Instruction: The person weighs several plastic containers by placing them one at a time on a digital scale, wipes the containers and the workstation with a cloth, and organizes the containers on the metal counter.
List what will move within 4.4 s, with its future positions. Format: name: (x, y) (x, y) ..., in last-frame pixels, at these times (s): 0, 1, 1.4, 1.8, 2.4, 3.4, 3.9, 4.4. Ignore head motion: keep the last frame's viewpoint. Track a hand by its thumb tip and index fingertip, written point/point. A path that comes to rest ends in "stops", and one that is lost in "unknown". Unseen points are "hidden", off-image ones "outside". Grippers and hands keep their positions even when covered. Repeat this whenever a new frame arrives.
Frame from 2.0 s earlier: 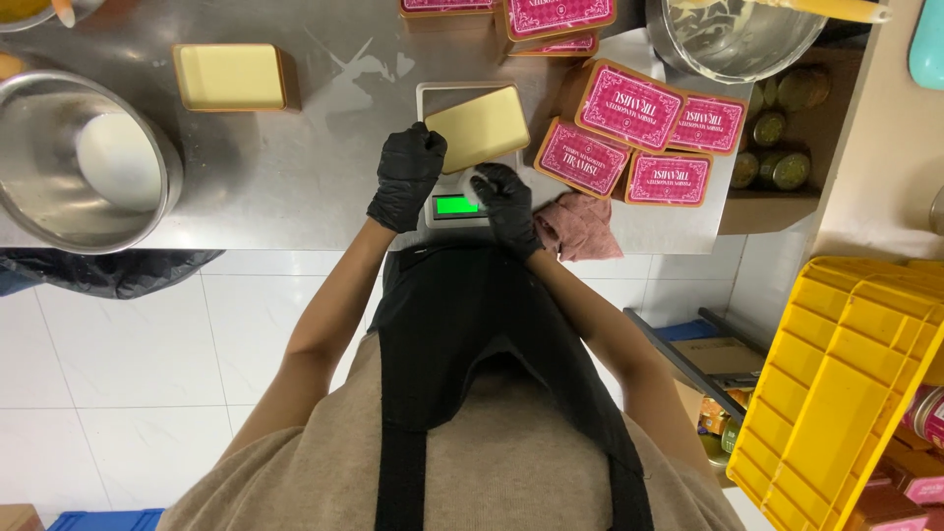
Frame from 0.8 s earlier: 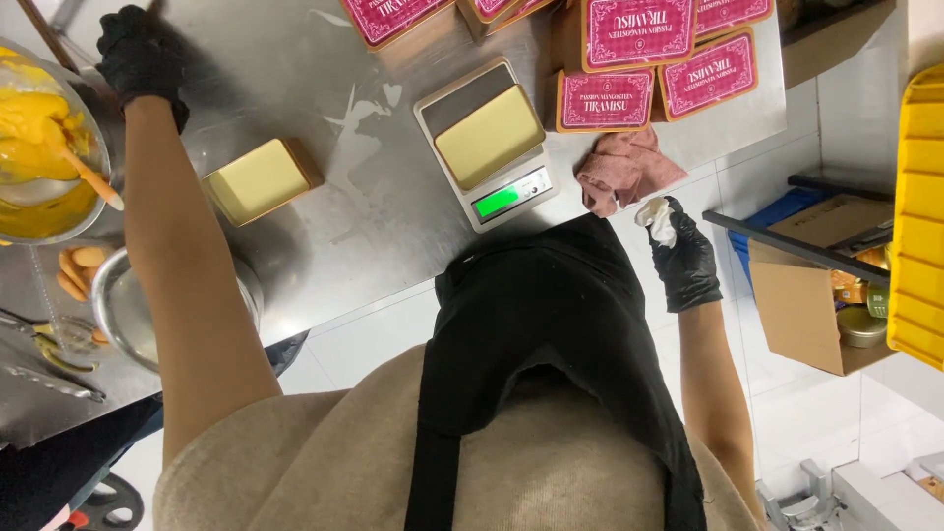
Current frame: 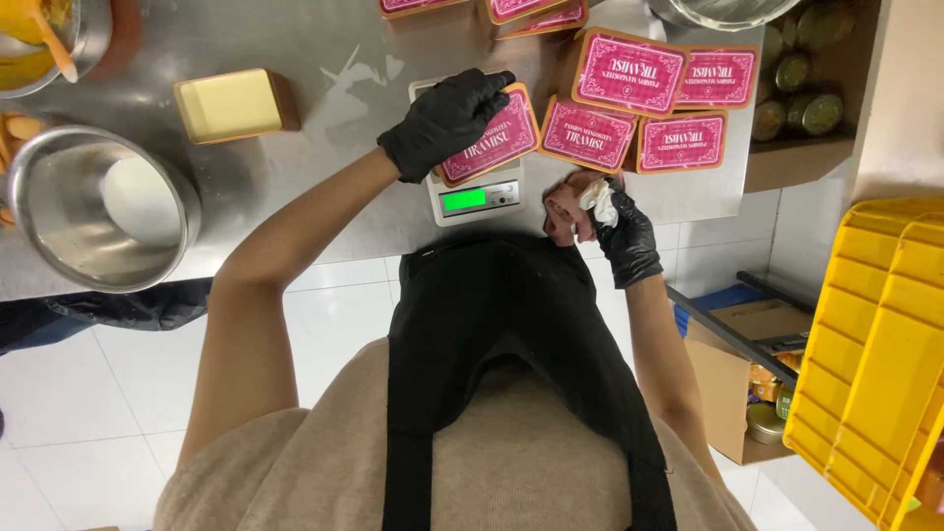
pink tiramisu tin lid: (485, 136) (462, 128) (461, 127) (465, 130) (469, 130) (461, 141) stops
left hand: (504, 103)/(508, 79) (503, 163)/(517, 91) (514, 155)/(528, 101) (518, 146)/(535, 105) (529, 148)/(522, 110) (413, 97)/(383, 60) (377, 190)/(371, 170) (412, 164)/(372, 117)

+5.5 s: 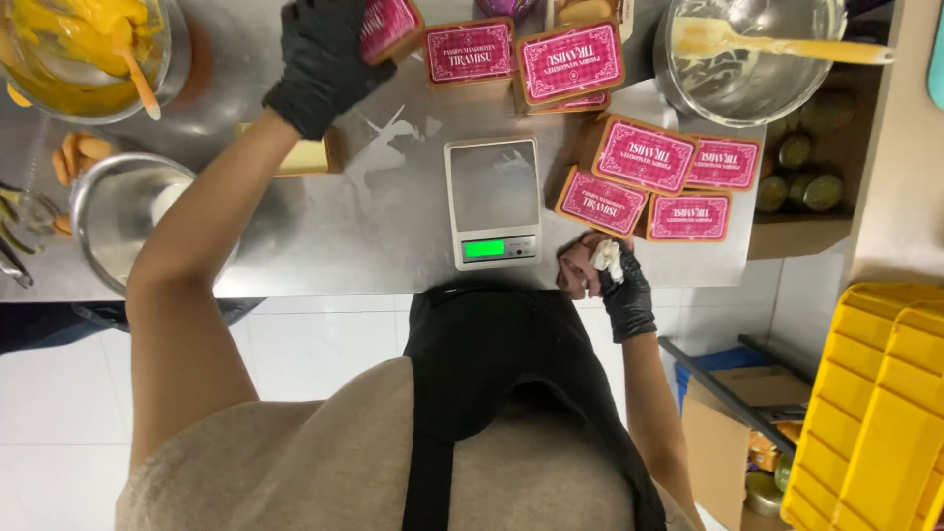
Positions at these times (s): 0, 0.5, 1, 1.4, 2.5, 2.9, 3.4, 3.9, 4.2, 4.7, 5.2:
gold rectangular tin of cream: (386, 38) outside outside outside hidden hidden hidden hidden hidden hidden hidden
pink tiramisu tin lid: (376, 28) outside outside outside hidden hidden hidden hidden hidden hidden hidden
gold rectangular tin of cream: (295, 150) (295, 150) (295, 150) (295, 150) (316, 157) (366, 166) (517, 190) stops
pink tiramisu tin lid: hidden outside outside outside (568, 247) (583, 252) (638, 249) (648, 251) (632, 249) (629, 258) (554, 273)
crumpled white tissue: (608, 260) (607, 259) (623, 254) (630, 259) (607, 310) (626, 310) (657, 312) (661, 313) (654, 310) (653, 318) (612, 294)
left hand: (395, 89)/outside outside outside outside (324, 200)/(317, 109) (370, 209)/(354, 135) (510, 225)/(513, 158) (523, 261)/(512, 253) (531, 271)/(531, 270) (530, 264)/(542, 252) (556, 274)/(597, 252)
right hand: (629, 254)/(621, 242) (619, 262)/(622, 247) (615, 257)/(633, 236) (644, 254)/(640, 242) (602, 287)/(595, 285) (622, 286)/(613, 283) (660, 288)/(649, 274) (663, 271)/(644, 251) (656, 281)/(630, 260) (652, 292)/(629, 264) (597, 276)/(587, 263)

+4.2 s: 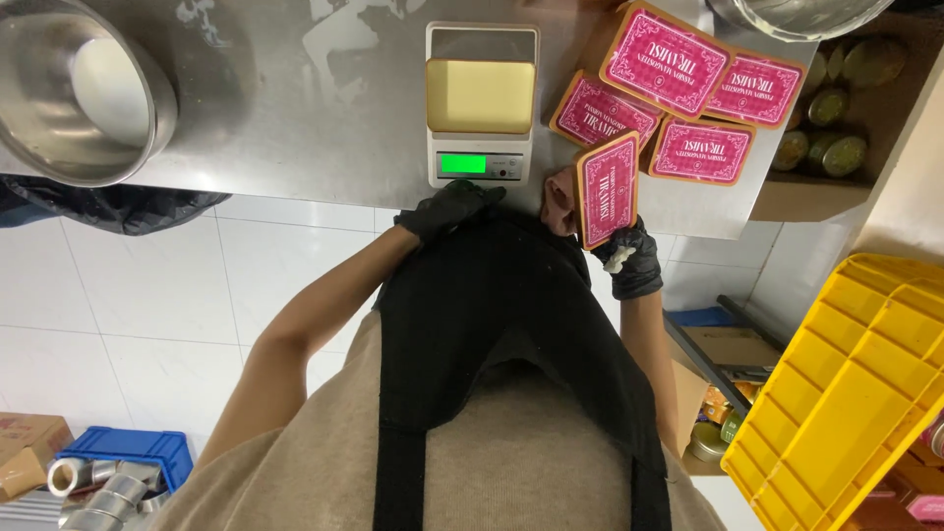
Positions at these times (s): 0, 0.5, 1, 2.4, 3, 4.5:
pink tiramisu tin lid: (608, 189) (602, 198) (508, 198) (476, 89) stops
crumpled white tissue: (618, 260) (614, 267) (574, 235) (567, 212) (526, 168) (567, 217)
left hand: (495, 200)/(497, 200) (501, 195)/(516, 184) (509, 199)/(555, 175) (496, 139)/(531, 57) (433, 48)/(447, 43) (394, 146)/(399, 133)
right hand: (627, 228)/(604, 202) (619, 239)/(602, 206) (561, 212)/(553, 196) (570, 178)/(556, 167) (527, 119)/(526, 109) (566, 201)/(558, 190)

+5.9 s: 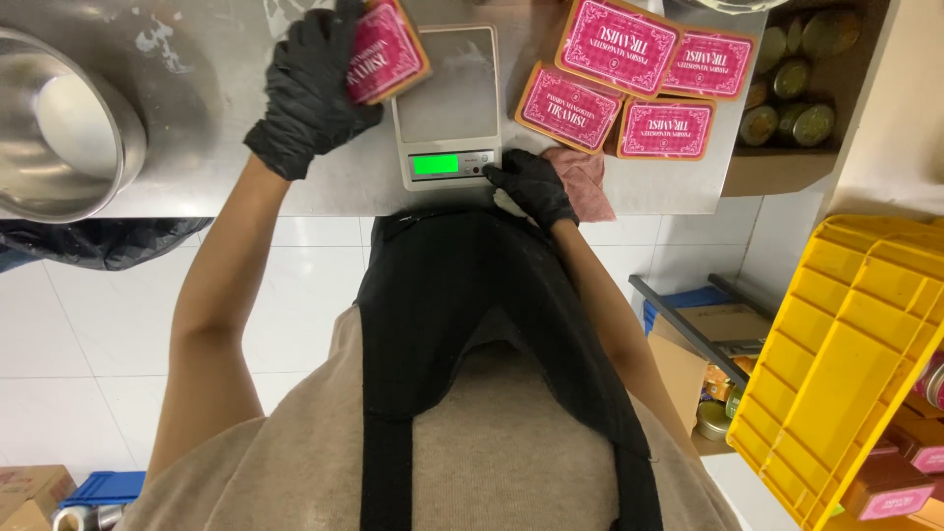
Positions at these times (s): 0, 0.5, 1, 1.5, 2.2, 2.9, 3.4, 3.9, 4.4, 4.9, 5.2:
gold rectangular tin of cream: (376, 59) (243, 80) (276, 82) (442, 87) (434, 85) (434, 85) (434, 85) (456, 89) (418, 80) outside outside
pink tiramisu tin lid: (373, 53) (240, 75) (273, 77) (441, 80) (434, 78) (434, 78) (434, 78) (456, 80) (415, 73) outside outside
left hand: (374, 116)/(353, 2) (262, 133)/(185, 34) (290, 130)/(220, 28) (437, 130)/(453, 13) (347, 133)/(345, 105) (349, 129)/(346, 92) (472, 136)/(496, 32) (471, 135)/(491, 31) (411, 125)/(410, 7) outside outside
right hand: (488, 173)/(502, 168) (487, 173)/(498, 172) (494, 175)/(498, 170) (501, 173)/(499, 168) (500, 173)/(498, 166) (500, 169)/(500, 170) (511, 172)/(509, 169) (519, 164)/(522, 187) (514, 168)/(511, 169) stops

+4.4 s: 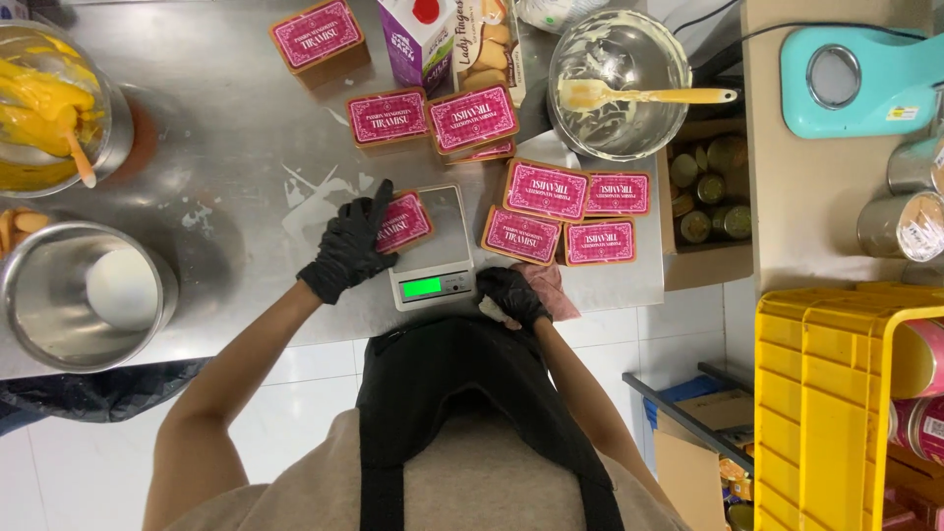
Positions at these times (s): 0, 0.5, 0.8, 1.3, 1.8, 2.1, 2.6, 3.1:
gold rectangular tin of cream: (395, 227) (288, 116) (282, 93) (282, 118) stops
pink tiramisu tin lid: (392, 223) (280, 109) (268, 84) (271, 106) stops
pink cloth: (547, 291) (547, 291) (547, 291) (541, 286) (442, 295) (271, 254) (314, 162) (330, 224)
crumpled white tissue: (493, 310) (487, 304) (486, 301) (485, 303) (485, 306) (432, 302) (418, 322) (406, 342)
left hand: (393, 261)/(386, 182) (289, 152)/(247, 70) (289, 134)/(250, 53) (505, 317)/(519, 296) (437, 297)/(431, 265) (331, 273)/(292, 231) (354, 168)/(326, 134) (355, 259)/(357, 222)
right hand: (482, 282)/(480, 283) (477, 282)/(474, 275) (480, 286)/(476, 278) (548, 296)/(568, 273) (472, 316)/(468, 280) (421, 310)/(411, 281) (414, 316)/(407, 299) (397, 336)/(388, 322)

